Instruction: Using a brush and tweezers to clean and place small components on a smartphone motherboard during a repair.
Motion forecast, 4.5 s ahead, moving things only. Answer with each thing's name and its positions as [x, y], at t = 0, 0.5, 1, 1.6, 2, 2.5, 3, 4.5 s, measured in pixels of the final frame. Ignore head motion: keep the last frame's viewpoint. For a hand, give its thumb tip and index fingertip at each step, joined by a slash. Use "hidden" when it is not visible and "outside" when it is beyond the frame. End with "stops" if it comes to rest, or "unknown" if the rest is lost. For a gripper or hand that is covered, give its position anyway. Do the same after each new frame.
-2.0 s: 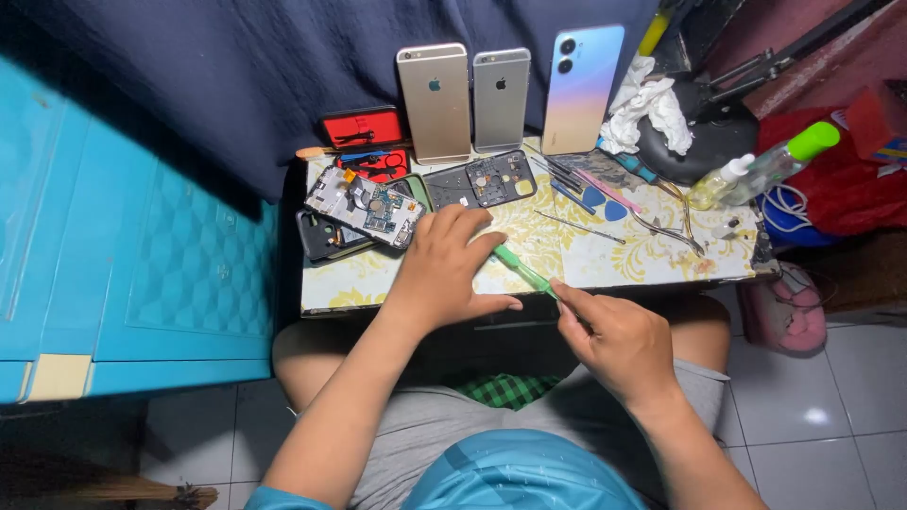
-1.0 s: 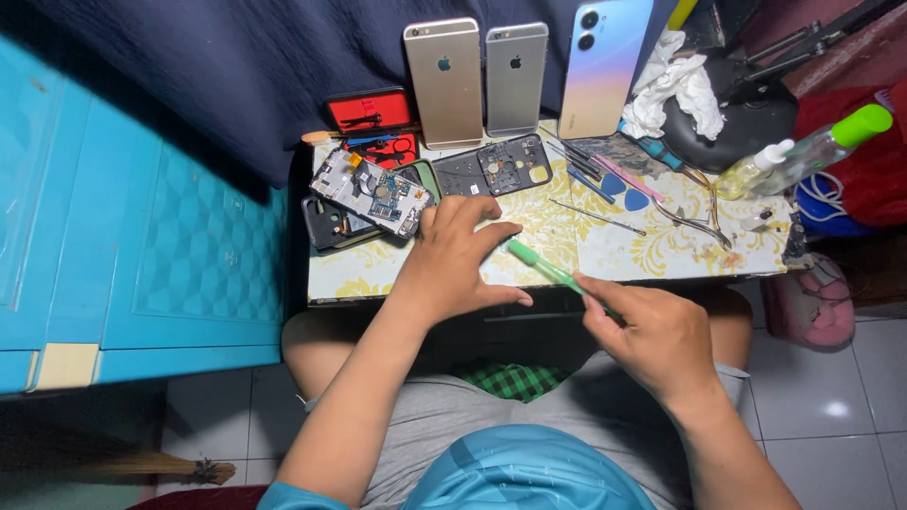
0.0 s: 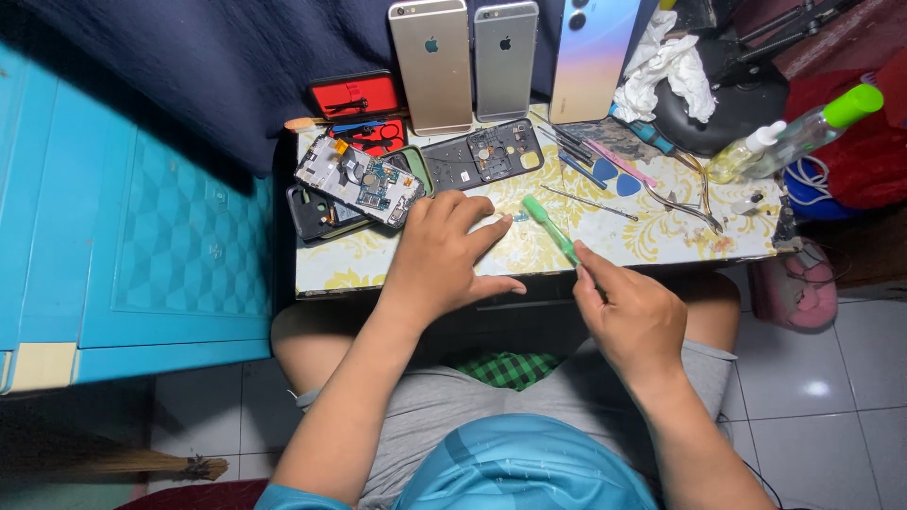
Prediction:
green toothbrush: [564, 245] [553, 247] [559, 250] [571, 260] [541, 244] [544, 252] [540, 246] [557, 262]
left hand: [527, 287]/[508, 223] [496, 291]/[506, 224] [497, 292]/[504, 225] [496, 287]/[499, 237] [494, 290]/[506, 241] [499, 286]/[505, 242] [499, 287]/[505, 244] [485, 322]/[511, 255]
right hand: [587, 273]/[581, 258] [577, 277]/[572, 259] [583, 280]/[576, 261] [598, 292]/[591, 275] [563, 270]/[562, 254] [572, 277]/[569, 261] [565, 273]/[561, 254] [593, 291]/[581, 273]

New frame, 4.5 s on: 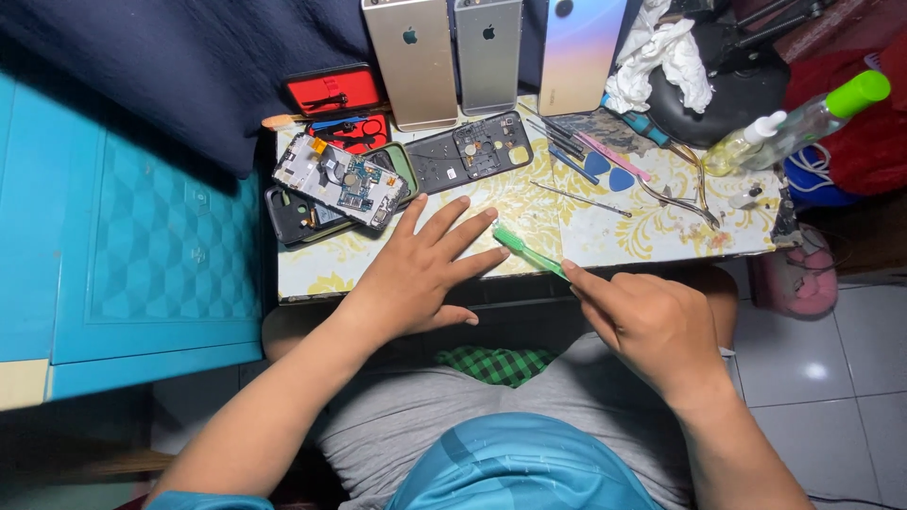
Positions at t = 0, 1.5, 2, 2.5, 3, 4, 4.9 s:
green toothbrush: [547, 264] [559, 247] [551, 254] [641, 175] [630, 174] stops
thin metal tweezers: [581, 200] [581, 200] [581, 200] [581, 200] [581, 200] [574, 196] [521, 323]
left hand: [476, 324]/[501, 255] [491, 337]/[498, 252] [492, 338]/[495, 252] [487, 350]/[503, 251] [496, 327]/[480, 234] [497, 322]/[470, 215] [474, 307]/[494, 305]
right hand: [585, 293]/[573, 274] [591, 261]/[579, 247] [581, 269]/[574, 255] [662, 200]/[662, 178] [531, 234]/[533, 222] [596, 199]/[596, 194] [550, 330]/[546, 333]

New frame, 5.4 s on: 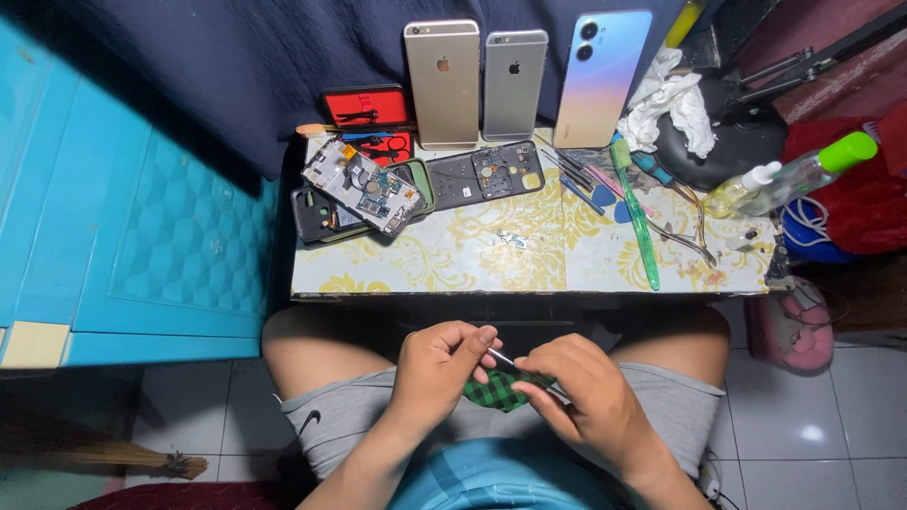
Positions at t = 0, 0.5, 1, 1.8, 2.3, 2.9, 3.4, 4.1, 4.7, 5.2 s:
thin metal tweezers: [507, 361] [532, 280] [565, 242] [543, 234] stops
small blue circuit board: [510, 239] [510, 239] [510, 239] [492, 234] [497, 231] [496, 231] [499, 228] stops
left hand: [492, 328]/[498, 349] [518, 254]/[522, 276] [526, 295]/[514, 242] [518, 301]/[499, 243] [516, 304]/[503, 242] stops
right hand: [516, 389]/[521, 365] [547, 297]/[549, 293] [560, 240]/[560, 231] [546, 236]/[546, 233] [538, 238]/[542, 235] stops

